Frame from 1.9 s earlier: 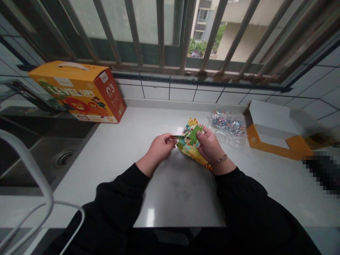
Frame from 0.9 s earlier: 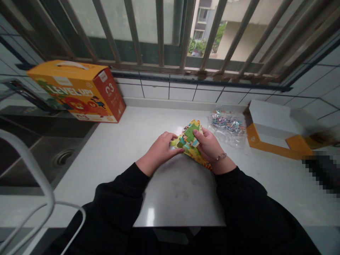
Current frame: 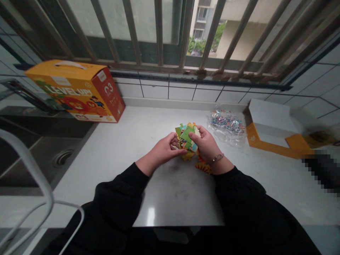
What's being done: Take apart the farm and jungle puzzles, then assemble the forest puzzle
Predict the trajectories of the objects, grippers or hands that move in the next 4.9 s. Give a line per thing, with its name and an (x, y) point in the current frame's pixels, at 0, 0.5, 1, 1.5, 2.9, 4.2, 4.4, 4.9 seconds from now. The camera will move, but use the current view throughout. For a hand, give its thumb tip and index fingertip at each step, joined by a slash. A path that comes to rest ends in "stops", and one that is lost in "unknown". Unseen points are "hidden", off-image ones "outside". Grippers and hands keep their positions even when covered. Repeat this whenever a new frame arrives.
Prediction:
stack of green and yellow puzzle pieces: (186, 137) (191, 133) (188, 136) (184, 140) (166, 133) (169, 136) stops
left hand: (188, 150)/(183, 140) (178, 140)/(178, 141) (177, 141)/(176, 136) (182, 140)/(179, 132) (167, 139)/(167, 130) (172, 141)/(173, 130) (174, 149)/(174, 128) (170, 145)/(174, 133)
right hand: (188, 133)/(190, 129) (195, 127)/(193, 127) (190, 132)/(187, 131) (182, 139)/(186, 133) (176, 149)/(173, 140) (181, 144)/(178, 146) (179, 146)/(175, 148) (181, 156)/(180, 148)

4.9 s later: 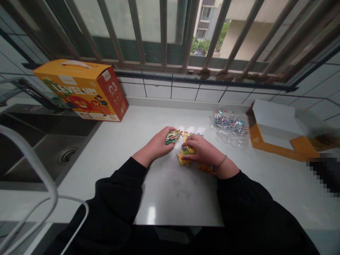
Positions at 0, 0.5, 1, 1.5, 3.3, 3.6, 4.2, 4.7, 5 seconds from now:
yellow and blue puzzle section: hidden hidden hidden hidden (191, 145) (195, 132) (197, 133) (196, 134) (191, 142)
orange and yellow puzzle piece: hidden hidden hidden hidden hidden (198, 151) (178, 153) stops
left hand: (172, 144)/(177, 132) (174, 143)/(177, 135) (174, 147)/(178, 139) (174, 149)/(177, 137) (179, 147)/(177, 140) (177, 143)/(173, 135) (177, 143)/(173, 135) (177, 143)/(173, 135) (179, 148)/(173, 132)
right hand: (183, 156)/(182, 147) (188, 147)/(190, 140) (187, 142)/(186, 139) (190, 137)/(188, 136) (190, 143)/(197, 136) (200, 128)/(202, 124) (200, 128)/(204, 128) (198, 130)/(203, 129) (189, 140)/(191, 137)

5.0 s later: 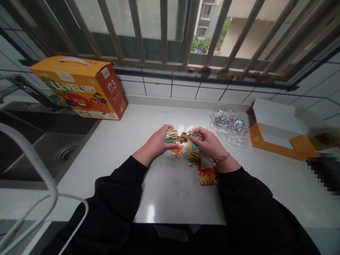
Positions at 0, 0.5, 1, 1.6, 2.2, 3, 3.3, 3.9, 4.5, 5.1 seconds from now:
yellow and blue puzzle section: (190, 140) hidden hidden hidden (195, 134) (191, 133) (192, 134) (181, 140) hidden hidden
orange and yellow puzzle piece: (178, 151) (178, 151) (178, 151) (178, 151) (178, 151) (178, 151) (178, 151) (178, 151) (179, 150) (186, 143)
right hand: (189, 138)/(191, 136) (185, 139)/(185, 134) (187, 143)/(186, 139) (182, 142)/(183, 141) (193, 139)/(199, 135) (189, 136)/(193, 133) (191, 139)/(196, 129) (183, 141)/(180, 139) (178, 159)/(180, 146) (184, 145)/(184, 144)

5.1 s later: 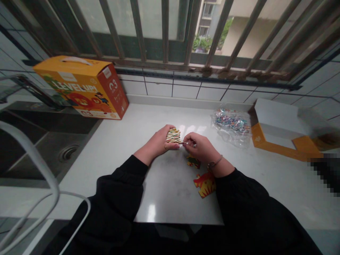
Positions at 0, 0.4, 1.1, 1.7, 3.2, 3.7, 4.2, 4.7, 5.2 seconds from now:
green and red puzzle piece: (194, 162) (194, 161) (188, 144) hidden hidden hidden hidden hidden hidden
red and yellow striped puzzle section: (205, 184) (205, 184) (205, 184) (207, 181) (184, 143) (191, 143) (190, 144) (189, 148) (198, 144)
left hand: (180, 147)/(175, 130) (179, 143)/(175, 132) (180, 147)/(174, 131) (179, 144)/(175, 134) (179, 148)/(173, 129) (178, 140)/(172, 130) stops
right hand: (186, 145)/(185, 144) (189, 153)/(194, 144) (186, 146)/(187, 143) (212, 164)/(216, 160) (189, 140)/(187, 139) (192, 149)/(196, 139) (193, 146)/(195, 137) (194, 140)/(197, 137) (197, 138)/(202, 135)

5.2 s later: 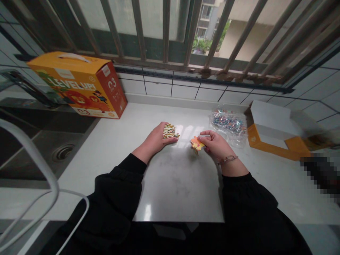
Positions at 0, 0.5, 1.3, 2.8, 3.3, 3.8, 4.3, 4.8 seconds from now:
stack of green and yellow puzzle pieces: (169, 131) (170, 131) (173, 133) (269, 124) (269, 132) (265, 134) stops
red and yellow striped puzzle section: (197, 144) (197, 142) (188, 151) hidden hidden hidden hidden hidden
clear plastic bag: (228, 126) (228, 126) (228, 126) (228, 126) (228, 126) (228, 126) (228, 123) (177, 135)
stack of blue and purple puzzle pieces: (228, 123) (228, 123) (228, 123) (228, 123) (228, 123) (228, 123) (228, 122) (171, 132)
left hand: (177, 140)/(170, 128) (178, 139)/(170, 128) (180, 141)/(173, 129) (187, 142)/(182, 135) (184, 141)/(183, 139) (186, 145)/(184, 142) (185, 140)/(183, 138) (159, 120)/(160, 121)
right hand: (196, 137)/(201, 135) (196, 138)/(199, 135) (184, 157)/(190, 150) (249, 130)/(271, 124) (259, 133)/(266, 138) (278, 121)/(272, 129) (218, 136)/(216, 136) (181, 145)/(188, 153)

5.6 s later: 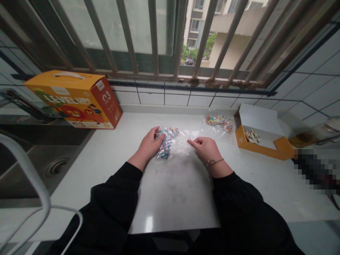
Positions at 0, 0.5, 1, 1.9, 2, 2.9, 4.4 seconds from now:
clear plastic bag: (175, 143) (175, 147) (177, 147) (181, 147) (181, 147) (170, 146) (144, 118)
stack of blue and purple puzzle pieces: (166, 141) (167, 146) (171, 146) (173, 146) (174, 147) (186, 147) (177, 145)
left hand: (164, 135)/(160, 129) (161, 134)/(159, 135) (162, 134)/(161, 131) (168, 156)/(168, 134) (169, 155)/(170, 136) (161, 141)/(159, 142) (168, 149)/(175, 136)
right hand: (187, 141)/(192, 147) (191, 136)/(194, 143) (189, 142)/(187, 137) (175, 156)/(177, 138) (174, 158)/(178, 136) (181, 158)/(179, 141) (187, 139)/(184, 136)

